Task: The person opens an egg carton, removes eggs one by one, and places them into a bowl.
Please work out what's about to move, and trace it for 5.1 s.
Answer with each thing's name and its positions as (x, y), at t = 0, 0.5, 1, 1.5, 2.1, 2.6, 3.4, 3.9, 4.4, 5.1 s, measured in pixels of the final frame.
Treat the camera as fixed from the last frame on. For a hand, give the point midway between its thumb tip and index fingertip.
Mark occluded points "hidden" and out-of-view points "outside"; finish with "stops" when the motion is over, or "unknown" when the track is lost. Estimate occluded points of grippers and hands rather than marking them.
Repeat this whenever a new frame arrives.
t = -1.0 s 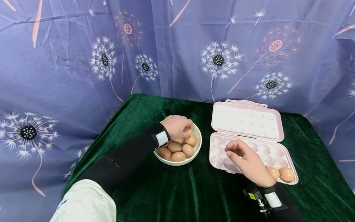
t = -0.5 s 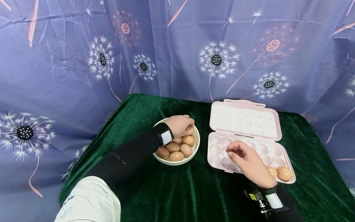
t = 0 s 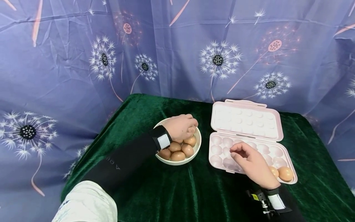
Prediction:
brown egg: (272, 173) (270, 171) (268, 169) (269, 169) (267, 153) (234, 144) (209, 144) (206, 143) (181, 133) (168, 138)
left hand: (197, 130) (214, 149) (221, 160) (218, 158) (216, 156) (218, 150) (214, 145) (211, 144) (187, 135) (173, 136)
right hand: (234, 152) (256, 157) (267, 169) (267, 166) (265, 149) (235, 140) (211, 138) (209, 138) (221, 138) (233, 140)

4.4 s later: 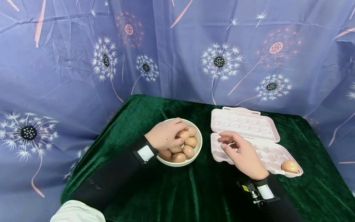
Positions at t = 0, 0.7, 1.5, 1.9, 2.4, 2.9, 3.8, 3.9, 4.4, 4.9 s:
brown egg: (183, 134) (170, 139) (179, 140) (180, 142) hidden hidden (168, 137) stops
brown egg: (290, 166) (290, 166) (292, 165) (289, 168) (294, 164) (267, 152) (212, 149) (211, 149) (206, 151) hidden
left hand: (189, 136) (175, 137) (188, 138) (191, 145) (190, 148) (197, 149) (217, 151) (217, 151) (213, 151) unknown
right hand: (222, 139) (235, 142) (290, 159) (289, 166) (290, 160) (267, 149) (218, 148) (218, 149) (215, 150) unknown

